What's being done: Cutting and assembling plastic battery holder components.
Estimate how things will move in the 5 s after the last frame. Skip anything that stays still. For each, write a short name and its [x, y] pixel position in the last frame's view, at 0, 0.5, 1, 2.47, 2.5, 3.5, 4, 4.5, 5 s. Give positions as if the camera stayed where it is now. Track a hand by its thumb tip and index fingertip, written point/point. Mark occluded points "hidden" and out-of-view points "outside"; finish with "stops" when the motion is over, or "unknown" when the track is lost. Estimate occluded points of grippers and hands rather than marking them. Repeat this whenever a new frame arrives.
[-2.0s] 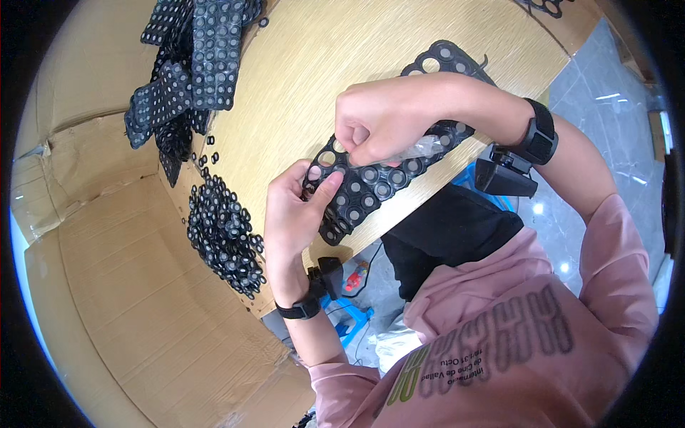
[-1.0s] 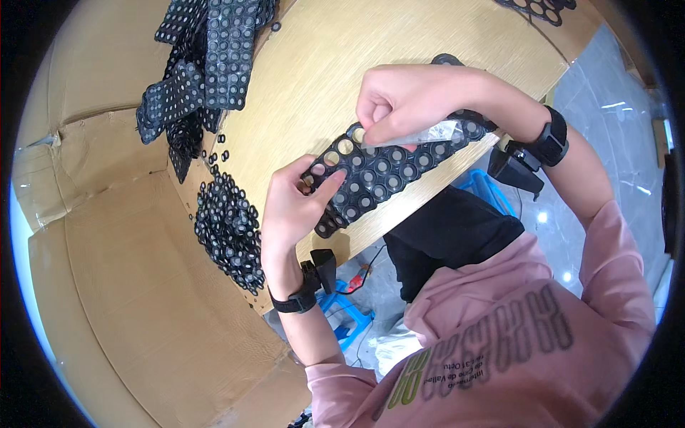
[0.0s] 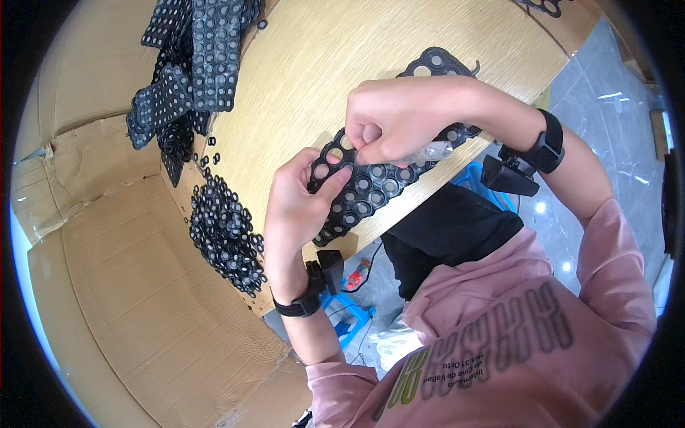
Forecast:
black perforated sheet of rings: [383, 174] [383, 175] [384, 173] [389, 165] [389, 165] [392, 156] stops
flat metal cutting blade: [420, 154] [420, 155] [421, 154] [430, 143] [431, 143] [436, 131] [442, 135] [447, 141] [453, 150]
left hand: [348, 174]/[341, 167] [345, 169]/[338, 164] [345, 169]/[339, 164] [356, 158]/[348, 159] [355, 157]/[347, 157] [357, 154]/[345, 155] [370, 145]/[358, 147] [369, 147]/[361, 144] [373, 146]/[360, 150]
right hand: [375, 154]/[394, 156] [372, 153]/[392, 153] [370, 151]/[386, 153] [386, 140]/[403, 144] [389, 141]/[402, 147] [391, 130]/[415, 135] [399, 130]/[421, 133] [407, 132]/[416, 139] [394, 132]/[410, 129]

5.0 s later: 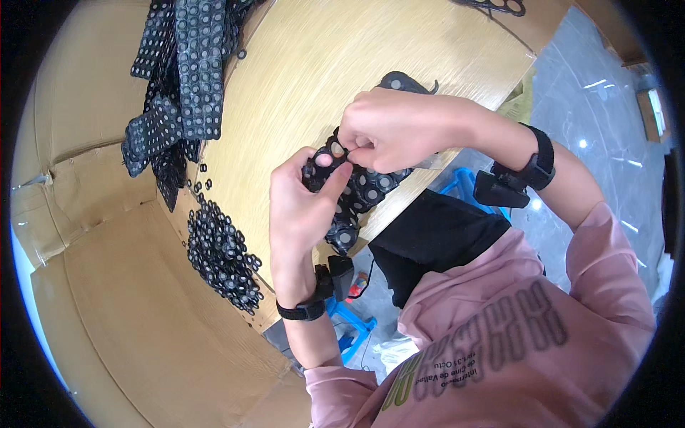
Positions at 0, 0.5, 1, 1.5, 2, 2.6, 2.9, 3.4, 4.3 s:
flat metal cutting blade: [424, 164] [416, 136] [417, 136] [432, 140] [442, 148] [364, 139] [401, 122] [429, 113] [385, 123]
left hand: [348, 167]/[336, 172] [342, 190]/[325, 155] [351, 158]/[330, 154] [357, 159]/[349, 158] [359, 154]/[350, 151] [355, 156]/[345, 152] [363, 156]/[349, 150] [377, 145]/[362, 140] [382, 135]/[371, 134]
right hand: [366, 153]/[381, 148] [387, 139]/[401, 141] [379, 138]/[401, 139] [378, 141]/[399, 140] [379, 137]/[395, 133] [381, 136]/[402, 131] [394, 121]/[416, 122] [408, 117]/[417, 124] [402, 120]/[420, 124]

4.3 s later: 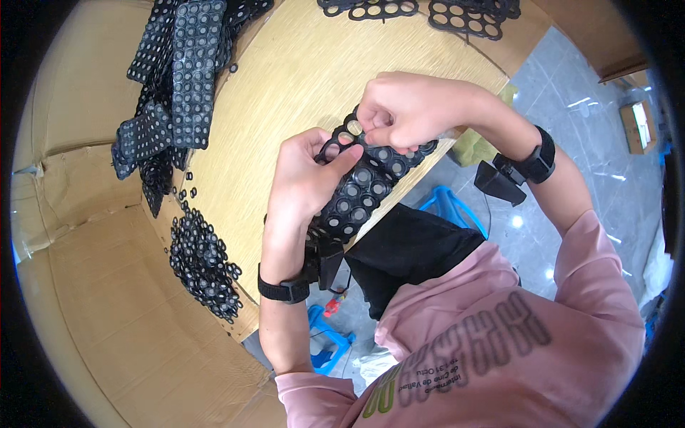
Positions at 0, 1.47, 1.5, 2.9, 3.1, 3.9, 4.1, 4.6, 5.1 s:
black perforated sheet of rings: [348, 195] [363, 197] [363, 197] [358, 196] [360, 194] [358, 196] stops
flat metal cutting blade: [362, 140] [375, 145] [375, 145] [381, 136] [379, 136] [371, 139] [368, 140] hidden hidden
right hand: [378, 138]/[394, 141] [383, 140]/[403, 136] [384, 141]/[403, 137] [392, 137]/[412, 131] [389, 135]/[411, 130] [383, 139]/[403, 130] [382, 140]/[399, 132] [382, 143]/[394, 138] [376, 145]/[379, 144]

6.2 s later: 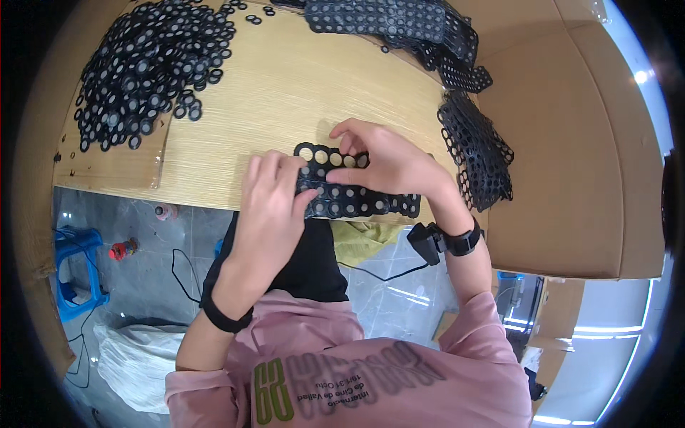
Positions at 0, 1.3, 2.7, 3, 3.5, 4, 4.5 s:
black perforated sheet of rings: [355, 195] [341, 172] [339, 169] [340, 171] [339, 175] [338, 168] [339, 169]
small black ring: hidden hidden hidden hidden [286, 134] [210, 81] hidden
left hand: [306, 192]/[302, 166] [299, 156]/[294, 149] [199, 94]/[196, 88] [286, 132]/[282, 116] [286, 138]/[280, 127] [212, 77]/[211, 75] [267, 117]/[265, 103]
right hand: [337, 171]/[340, 137] [314, 154]/[316, 144] [312, 141]/[309, 122] [312, 140]/[306, 127] [309, 143]/[304, 138] [311, 132]/[311, 126] [319, 144]/[312, 134]

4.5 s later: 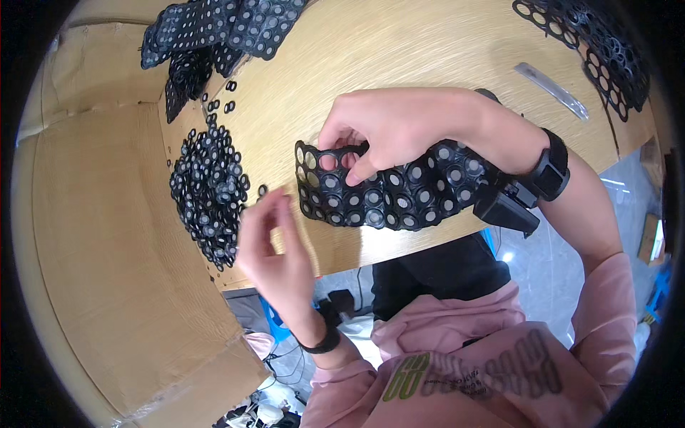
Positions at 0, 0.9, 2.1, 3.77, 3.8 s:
black perforated sheet of rings: [398, 186] [410, 191] [395, 158] [378, 166] [378, 168]
left hand: [284, 202]/[276, 190] [302, 204]/[306, 197] [252, 191]/[228, 177] [242, 188]/[228, 178] [243, 189]/[227, 179]
right hand: [350, 184]/[341, 173] [356, 190]/[363, 173] [356, 158]/[356, 142] [379, 163]/[349, 146] [378, 163]/[348, 146]

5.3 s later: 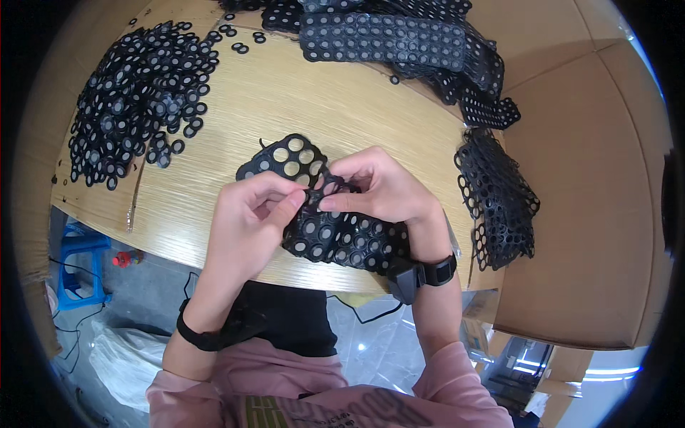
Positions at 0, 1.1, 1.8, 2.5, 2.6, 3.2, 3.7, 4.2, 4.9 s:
black perforated sheet of rings: [324, 218] [325, 200] [325, 206] [330, 206] [332, 205] [337, 198] [341, 197] [341, 200] [336, 189]
small black ring: hidden hidden hidden hidden hidden hidden hidden [335, 187] [206, 114]
left hand: [300, 197]/[302, 192] [247, 149]/[246, 130] [307, 196]/[311, 191] [316, 201]/[317, 190] [312, 197]/[316, 189] [188, 109]/[186, 93] [331, 193]/[332, 172] [329, 193]/[328, 185] [206, 115]/[212, 109]
right hand: [323, 208]/[322, 197] [334, 200]/[329, 185] [330, 216]/[325, 200] [326, 216]/[322, 198] [325, 218]/[323, 200] [354, 204]/[351, 189] [346, 196]/[342, 178] [343, 206]/[335, 192] [353, 188]/[346, 169]

